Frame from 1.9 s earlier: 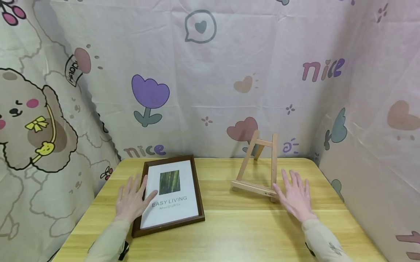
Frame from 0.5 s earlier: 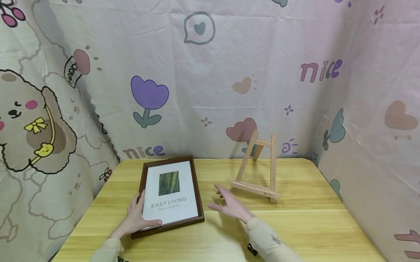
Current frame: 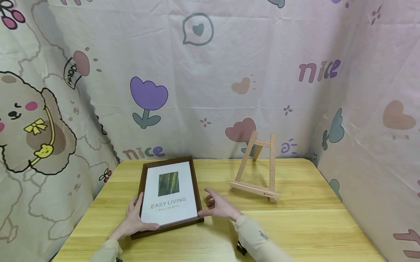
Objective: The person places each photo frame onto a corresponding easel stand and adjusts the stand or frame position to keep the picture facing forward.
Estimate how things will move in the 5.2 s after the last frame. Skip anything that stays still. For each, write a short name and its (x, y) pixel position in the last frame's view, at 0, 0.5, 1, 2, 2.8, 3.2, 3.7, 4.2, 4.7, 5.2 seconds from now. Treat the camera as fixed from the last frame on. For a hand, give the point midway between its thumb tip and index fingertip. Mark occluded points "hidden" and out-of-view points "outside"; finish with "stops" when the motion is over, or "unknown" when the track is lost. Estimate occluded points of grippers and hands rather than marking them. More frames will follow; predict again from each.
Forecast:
brown wooden photo frame: (169, 196) (169, 196) (168, 195) (168, 195) (168, 188) (168, 187) (166, 182) (167, 178) (169, 174) (172, 171)
left hand: (143, 210) (139, 214) (137, 216) (136, 218) unknown
right hand: (198, 203) (192, 207) (192, 208) (189, 209) (191, 204) (190, 202) (191, 200) (192, 198) (193, 195) (198, 193)

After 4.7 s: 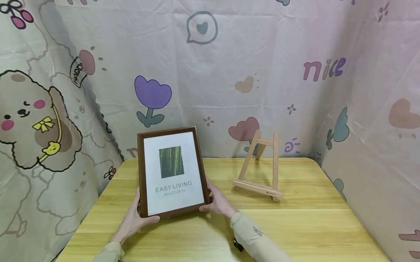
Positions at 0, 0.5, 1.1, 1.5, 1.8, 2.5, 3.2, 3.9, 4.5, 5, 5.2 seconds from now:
brown wooden photo frame: (173, 172) (175, 169) (181, 163) (187, 161) (192, 158) (203, 153) (215, 149) (227, 144) (242, 142) (249, 142) (252, 142)
left hand: (142, 203) (144, 200) (151, 194) (157, 191) (163, 189) (174, 183) (185, 177) (197, 171) (210, 167) (217, 166) (220, 165)
right hand: (197, 193) (201, 191) (208, 188) (214, 187) (219, 186) (230, 182) (242, 180) (253, 176) (266, 176) (272, 176) (275, 176)

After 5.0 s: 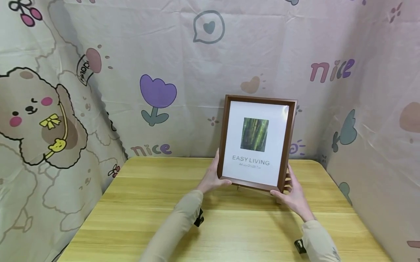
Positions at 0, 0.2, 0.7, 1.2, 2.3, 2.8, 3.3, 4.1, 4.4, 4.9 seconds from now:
brown wooden photo frame: (254, 143) (257, 143) (265, 146) (268, 147) (269, 148) (269, 148) (269, 148) (266, 148) (263, 148) (259, 148)
light wooden easel stand: (267, 169) (267, 169) (267, 169) (267, 169) (267, 169) (267, 169) (263, 191) (260, 191) (258, 192) (255, 192)
left hand: (221, 166) (224, 166) (230, 166) (233, 167) (235, 173) (235, 173) (234, 172) (231, 172) (229, 172) (225, 174)
right hand: (277, 178) (280, 178) (286, 180) (290, 182) (285, 187) (286, 186) (286, 186) (285, 185) (282, 185) (278, 185)

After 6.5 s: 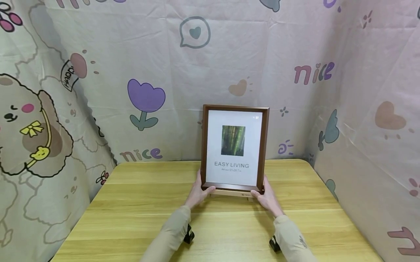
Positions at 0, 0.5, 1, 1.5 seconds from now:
brown wooden photo frame: (233, 149) (228, 149) (223, 149) (219, 149)
light wooden easel stand: (232, 194) (228, 194) (223, 194) (220, 194)
left hand: (202, 179) (198, 180) (194, 181) unknown
right hand: (254, 182) (250, 182) (246, 181) (242, 181)

